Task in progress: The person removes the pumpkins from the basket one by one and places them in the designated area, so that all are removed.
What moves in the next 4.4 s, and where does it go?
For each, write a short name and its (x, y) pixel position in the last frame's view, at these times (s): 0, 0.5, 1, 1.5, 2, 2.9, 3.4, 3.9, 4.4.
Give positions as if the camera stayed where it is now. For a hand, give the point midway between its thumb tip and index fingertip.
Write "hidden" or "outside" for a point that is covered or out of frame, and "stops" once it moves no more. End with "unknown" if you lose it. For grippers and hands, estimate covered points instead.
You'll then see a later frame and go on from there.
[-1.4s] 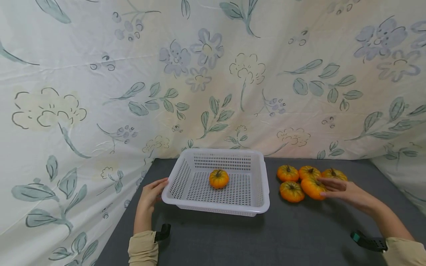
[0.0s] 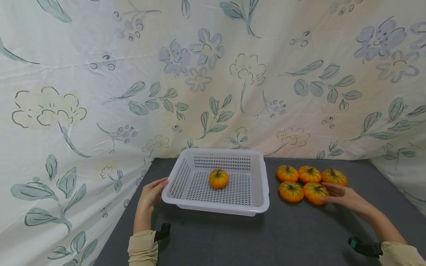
right hand: (325, 190) (322, 181) (314, 172) (303, 163) (290, 159) (264, 156) (249, 156) (237, 159) (230, 162)

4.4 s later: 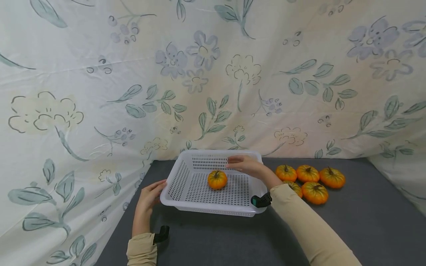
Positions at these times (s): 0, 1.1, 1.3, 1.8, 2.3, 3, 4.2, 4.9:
small orange pumpkin: (217, 180) (217, 180) (217, 180) (217, 180) (216, 182) (216, 181) (216, 177) (220, 168)
right hand: (229, 162) (223, 171) (223, 173) (222, 176) (222, 177) (220, 178) (221, 173) (226, 165)

